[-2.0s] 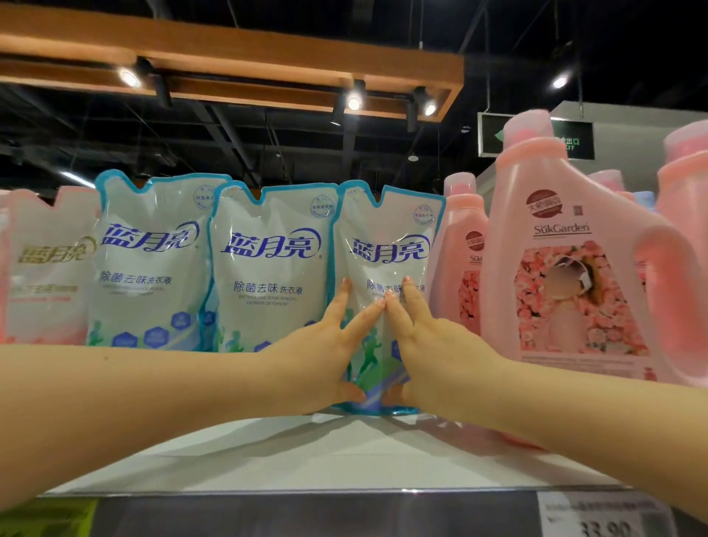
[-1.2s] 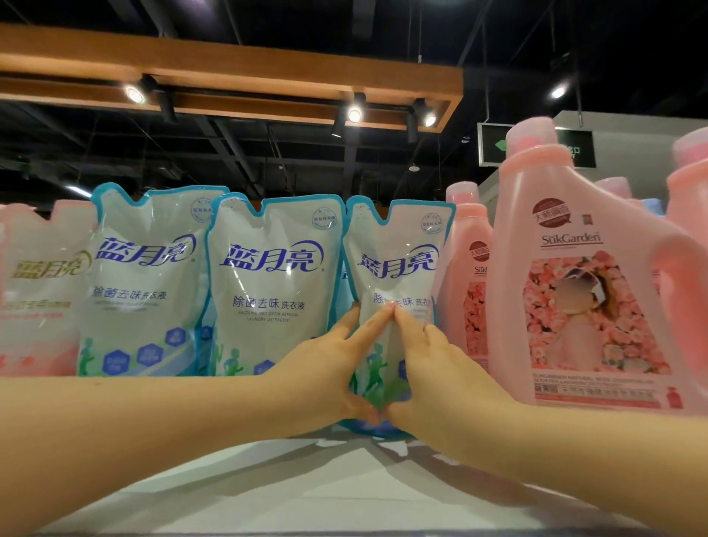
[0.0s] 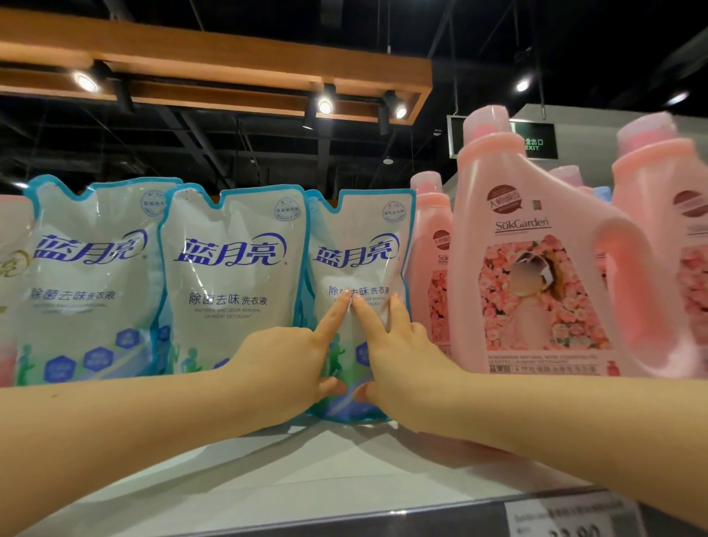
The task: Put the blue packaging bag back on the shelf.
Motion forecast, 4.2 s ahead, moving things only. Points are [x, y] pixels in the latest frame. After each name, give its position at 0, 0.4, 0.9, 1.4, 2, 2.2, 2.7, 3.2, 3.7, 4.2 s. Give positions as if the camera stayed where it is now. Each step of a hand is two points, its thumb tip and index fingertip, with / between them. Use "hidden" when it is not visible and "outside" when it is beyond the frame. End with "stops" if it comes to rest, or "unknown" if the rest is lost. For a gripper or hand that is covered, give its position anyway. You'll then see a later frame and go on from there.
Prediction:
left hand: [352, 370]/[355, 278] [346, 397]/[361, 295] [343, 392]/[357, 290] [341, 358]/[363, 284] [320, 321]/[331, 271] [312, 338]/[325, 274] unknown
right hand: [352, 385]/[346, 288] [366, 402]/[356, 292] [363, 399]/[350, 292] [368, 400]/[352, 287] [328, 432]/[333, 291] [325, 429]/[350, 272] unknown

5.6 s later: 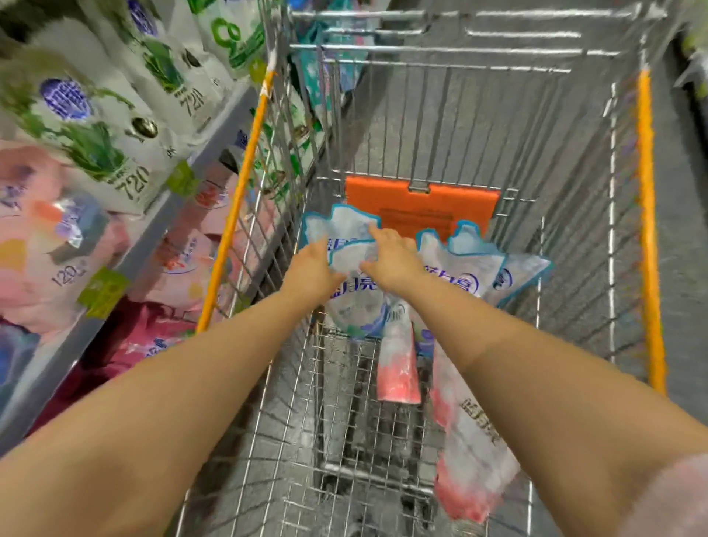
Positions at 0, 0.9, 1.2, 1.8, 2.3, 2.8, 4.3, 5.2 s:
left hand: [344, 273]/[331, 247] outside/[22, 185] unknown
right hand: [364, 262]/[370, 226] [173, 52]/[213, 66] unknown

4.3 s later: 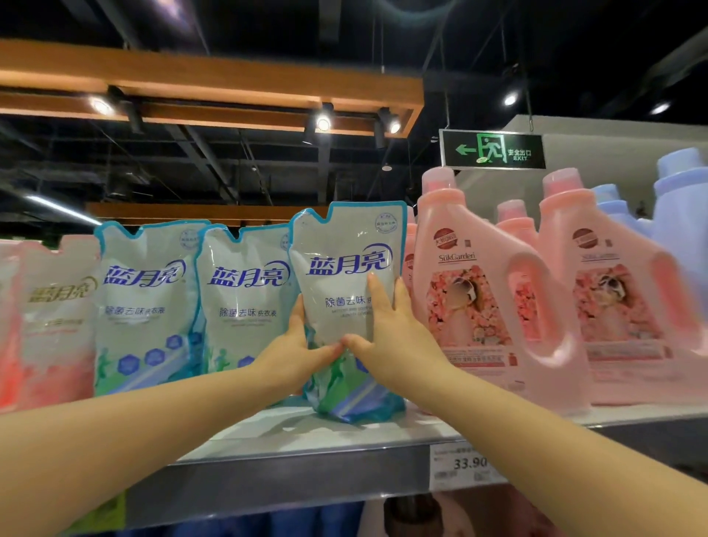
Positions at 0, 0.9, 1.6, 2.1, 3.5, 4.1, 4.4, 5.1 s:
left hand: [345, 342]/[302, 291] [328, 370]/[301, 349] [323, 387]/[313, 336] [330, 365]/[313, 301] [335, 395]/[320, 313] [344, 361]/[322, 324] [347, 362]/[315, 320] [336, 356]/[305, 317]
right hand: [344, 334]/[370, 267] [352, 386]/[368, 283] [343, 397]/[361, 290] [335, 387]/[372, 283] [338, 391]/[368, 294] [348, 379]/[391, 299] [350, 379]/[395, 300] [360, 361]/[394, 324]

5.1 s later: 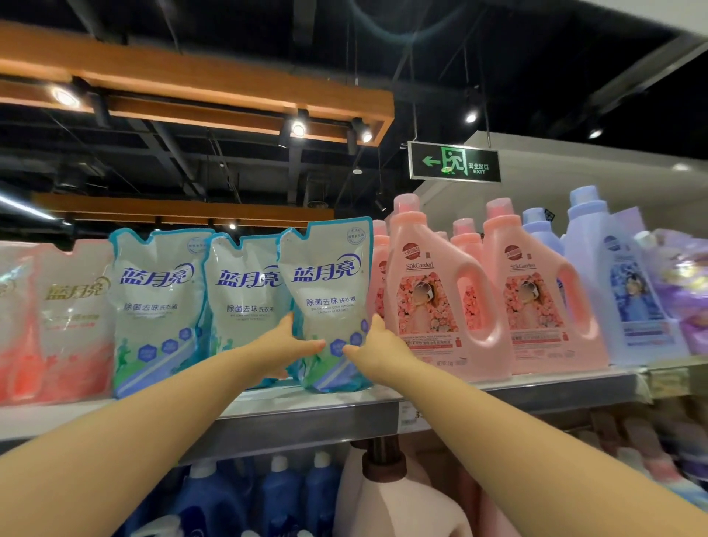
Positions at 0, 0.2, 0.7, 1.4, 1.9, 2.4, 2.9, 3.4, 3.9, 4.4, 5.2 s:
left hand: [326, 341]/[299, 312] [335, 343]/[310, 330] [346, 307]/[324, 299] [338, 305]/[310, 287] [339, 302]/[314, 282] [338, 304]/[314, 286] [342, 292]/[307, 290] [333, 349]/[305, 331] [337, 350]/[301, 315] [310, 311]/[286, 284] outside
right hand: [346, 344]/[371, 316] [335, 336]/[361, 332] [329, 310]/[360, 326] [321, 305]/[359, 318] [321, 307]/[340, 324] [324, 305]/[362, 310] [320, 313]/[364, 318] [326, 359]/[365, 319] [334, 375]/[374, 313] [343, 358]/[369, 325] outside

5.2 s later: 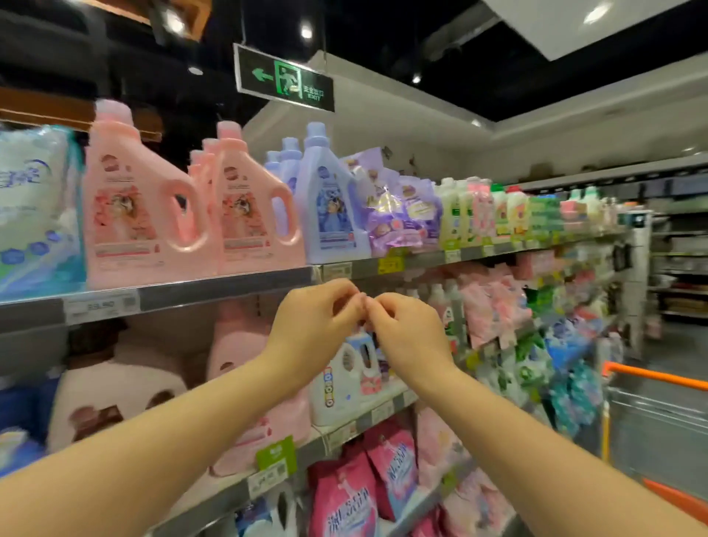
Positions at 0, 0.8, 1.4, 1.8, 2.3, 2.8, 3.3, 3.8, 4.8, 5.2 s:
blue-edged detergent pouch: hidden outside outside outside outside outside [627, 388] [168, 300] outside outside
left hand: [363, 295]/[362, 308] outside outside outside outside outside [546, 319]/[530, 298] [111, 187]/[114, 189] outside outside
right hand: [367, 294]/[367, 327] outside outside outside outside outside [598, 245]/[617, 236] [205, 146]/[214, 138] outside outside

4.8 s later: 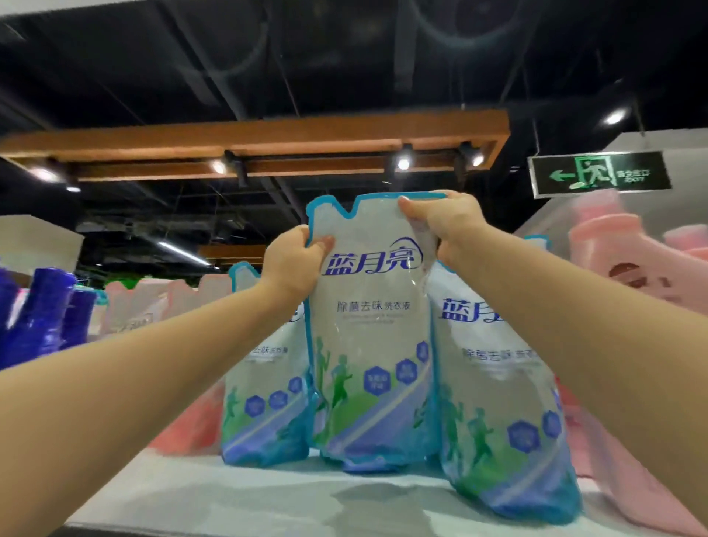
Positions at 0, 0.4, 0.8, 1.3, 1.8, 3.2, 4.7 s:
blue-edged detergent pouch: [373, 330] [356, 362] [353, 364] [345, 369] [348, 370] [322, 371] hidden
left hand: [330, 228]/[330, 234] [316, 267]/[321, 271] [349, 346]/[305, 283] [355, 457]/[334, 318] [350, 460]/[337, 321] [367, 455]/[388, 343] unknown
right hand: [391, 201]/[413, 199] [367, 240]/[380, 238] [367, 302]/[392, 219] [347, 462]/[345, 325] [359, 473]/[350, 327] [427, 453]/[447, 338] unknown

